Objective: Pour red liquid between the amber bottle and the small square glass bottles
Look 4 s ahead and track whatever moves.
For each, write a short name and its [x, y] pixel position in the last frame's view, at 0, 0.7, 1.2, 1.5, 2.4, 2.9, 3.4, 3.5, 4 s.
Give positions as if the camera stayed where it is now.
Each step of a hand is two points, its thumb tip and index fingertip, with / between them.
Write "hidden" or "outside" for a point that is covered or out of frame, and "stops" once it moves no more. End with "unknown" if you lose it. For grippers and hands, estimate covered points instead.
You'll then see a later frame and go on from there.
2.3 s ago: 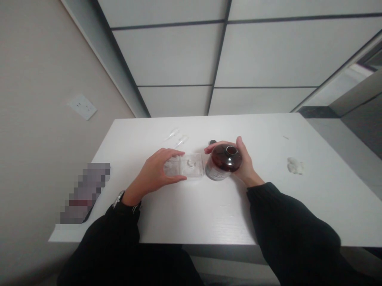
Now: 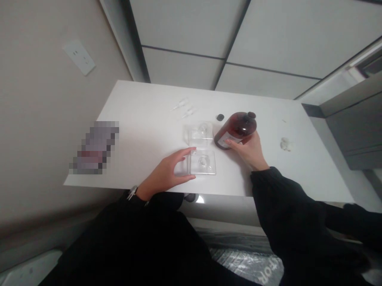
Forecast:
amber bottle: [235, 130] [239, 161] [237, 162] [236, 162] [236, 159] stops
right hand: [223, 142]/[234, 125] [227, 177]/[235, 147] [230, 173]/[233, 147] [231, 172]/[233, 145] [233, 167]/[232, 143] [236, 164]/[232, 142] stops

